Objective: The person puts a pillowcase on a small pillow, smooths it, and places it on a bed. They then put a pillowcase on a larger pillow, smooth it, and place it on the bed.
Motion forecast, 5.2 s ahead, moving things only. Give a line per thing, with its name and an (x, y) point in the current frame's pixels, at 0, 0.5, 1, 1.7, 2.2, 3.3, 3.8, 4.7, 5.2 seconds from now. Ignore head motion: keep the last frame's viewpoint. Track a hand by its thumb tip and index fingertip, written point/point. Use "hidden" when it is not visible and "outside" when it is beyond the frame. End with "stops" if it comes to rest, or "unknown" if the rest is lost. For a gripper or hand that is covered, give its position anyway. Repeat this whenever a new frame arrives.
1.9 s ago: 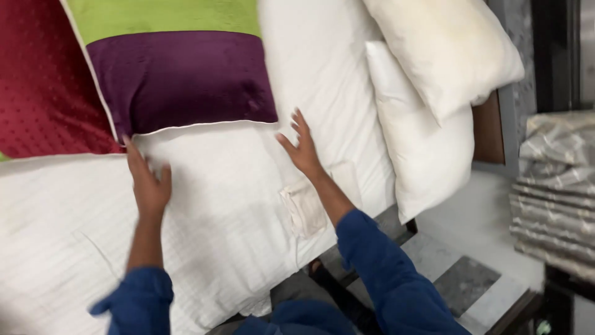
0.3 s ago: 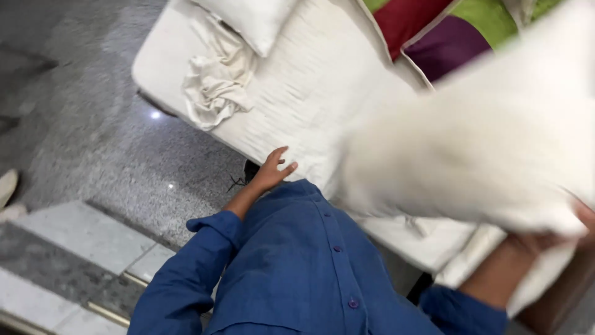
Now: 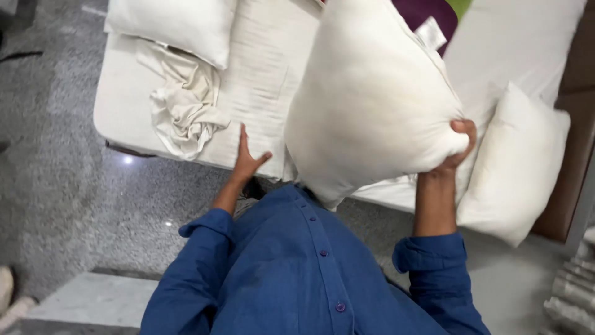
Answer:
cream-white pillow: (372, 98) (362, 68) (339, 72) (325, 87) stops
off-white striped pillowcase: (393, 138) (393, 138) (393, 138) (384, 135) (365, 121) (258, 137) (298, 79) (301, 97) (296, 105)
left hand: (271, 152)/(241, 124) (279, 111)/(259, 77) (278, 147)/(284, 122) (289, 154)/(290, 142) (337, 153)/(337, 126) (252, 129)/(263, 130) (217, 66)/(215, 65) (270, 148)/(267, 129) (234, 123)/(234, 117)
right hand: (457, 130)/(439, 103) (399, 82)/(381, 72) (383, 106)/(389, 97) (382, 145)/(397, 142) (375, 138)/(376, 130) (267, 148)/(271, 128) (368, 48)/(363, 40) (305, 137)/(303, 121) (341, 85)/(343, 80)

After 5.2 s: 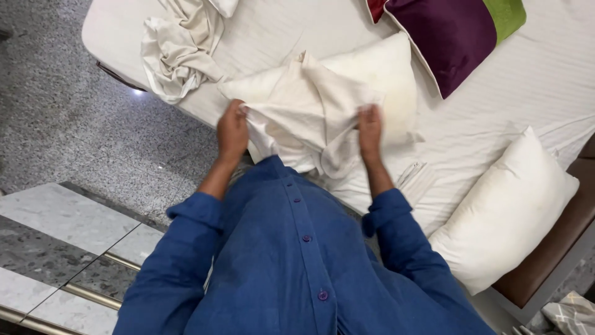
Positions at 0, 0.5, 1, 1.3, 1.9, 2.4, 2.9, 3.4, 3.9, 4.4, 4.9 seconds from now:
off-white striped pillowcase: (311, 114) (323, 14) outside outside outside outside (356, 45) (349, 55) (365, 34) (380, 40) (368, 53)
right hand: (361, 109)/(365, 104) outside (288, 9)/outside (264, 7)/outside outside outside (385, 144)/(389, 138) (376, 134)/(383, 131) (450, 77)/(450, 76) (430, 109)/(434, 107) (437, 135)/(437, 153)

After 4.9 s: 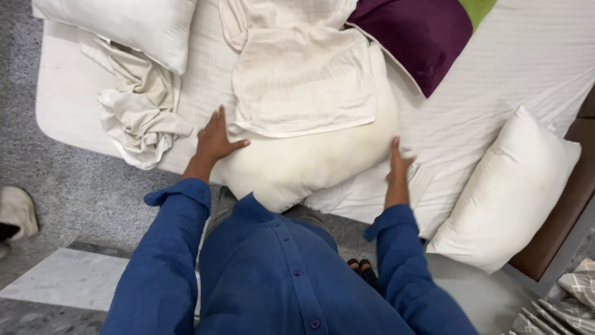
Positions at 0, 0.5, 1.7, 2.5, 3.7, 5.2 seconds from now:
cream-white pillow: (311, 149) (351, 138) (392, 176) (402, 235) (318, 171) (362, 182)
off-white striped pillowcase: (299, 67) (299, 67) (302, 72) (298, 41) (309, 23) (343, 89)
left hand: (249, 144)/(220, 108) (286, 169)/(268, 157) (291, 133)/(282, 130) (301, 102)/(300, 96) (283, 81)/(290, 74) (331, 173)/(336, 165)
right hand: (392, 138)/(400, 150) (423, 120)/(424, 115) (462, 192)/(461, 183) (471, 260)/(478, 247) (340, 139)/(338, 130) (393, 106)/(399, 97)

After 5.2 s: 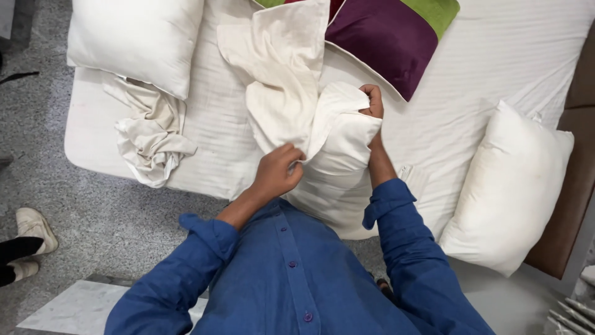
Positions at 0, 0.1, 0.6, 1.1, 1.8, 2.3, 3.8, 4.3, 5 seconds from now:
cream-white pillow: (335, 172) (332, 175) (327, 177) (323, 174) (327, 147) (312, 132) (257, 218) (266, 213) (251, 200)
off-white striped pillowcase: (290, 84) (294, 87) (294, 84) (295, 89) (306, 81) (296, 47) (291, 93) (286, 81) (274, 65)
left hand: (300, 163)/(304, 157) (315, 153)/(313, 139) (337, 137)/(334, 133) (325, 163)/(331, 162) (295, 142)/(273, 132) (273, 86)/(267, 82) (216, 135)/(216, 134) (228, 134)/(221, 136) (212, 141)/(213, 134)
right hand: (353, 102)/(355, 93) (356, 103)/(357, 96) (369, 114)/(373, 104) (351, 151)/(360, 148) (359, 163)/(375, 157) (347, 125)/(346, 133) (316, 168)/(319, 167) (314, 138)/(313, 138) (333, 112)/(325, 111)

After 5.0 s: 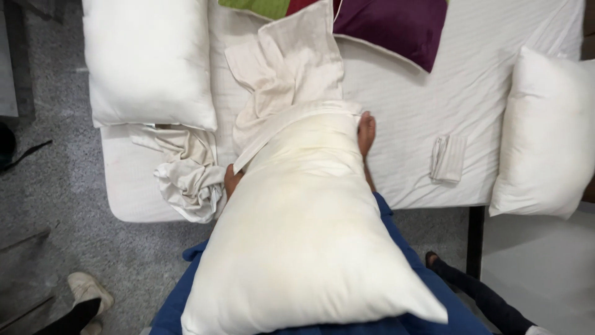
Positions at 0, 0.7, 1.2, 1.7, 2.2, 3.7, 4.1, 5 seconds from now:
cream-white pillow: (302, 219) (309, 218) (310, 156) (288, 169) (287, 150) (340, 131) (319, 145) (302, 147)
off-white striped pillowcase: (288, 79) (283, 72) (281, 41) (260, 75) (252, 75) (308, 65) (275, 89) (251, 92)
left hand: (242, 169)/(240, 162) (229, 103)/(227, 86) (235, 114)/(230, 96) (250, 150)/(232, 148) (248, 144)/(236, 132) (283, 154)/(277, 151) (274, 169)/(256, 163) (273, 169)/(268, 160)
right hand: (364, 113)/(355, 113) (365, 113)/(375, 119) (360, 70)/(361, 60) (322, 116)/(322, 111) (314, 107)/(314, 99) (289, 152)/(297, 151) (282, 147)/(281, 148) (281, 82)/(279, 74)

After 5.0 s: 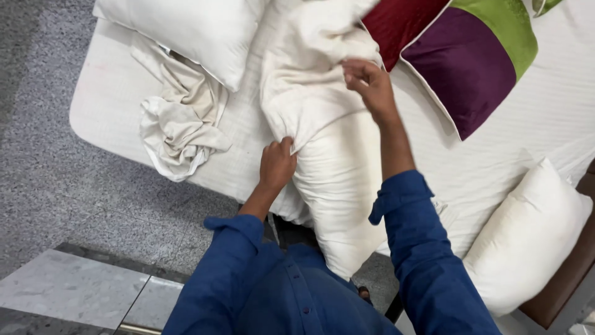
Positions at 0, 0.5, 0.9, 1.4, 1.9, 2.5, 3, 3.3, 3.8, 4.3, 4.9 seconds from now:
cream-white pillow: (330, 149) (332, 162) (327, 157) (331, 164) (306, 145) (296, 146) (302, 154) (300, 152) (297, 156) (295, 159) (305, 161)
off-white striped pillowcase: (311, 70) (319, 83) (316, 89) (319, 104) (320, 81) (307, 84) (311, 93) (309, 92) (305, 104) (307, 111) (316, 111)
left hand: (292, 154)/(291, 143) (317, 155)/(313, 157) (309, 155)/(312, 143) (302, 175)/(287, 162) (255, 114)/(250, 110) (242, 126)/(244, 116) (258, 155)/(259, 147) (264, 138)/(269, 130) (259, 147)/(248, 137) (242, 146)/(242, 146) (269, 153)/(265, 143)
right hand: (349, 78)/(350, 68) (337, 119)/(347, 98) (357, 125)/(360, 115) (373, 138)/(378, 127) (360, 138)/(361, 131) (350, 157)/(350, 153) (345, 158)/(348, 145) (349, 144)/(350, 140) (355, 150)/(367, 143) (354, 158)/(352, 162) (348, 165)/(355, 156)

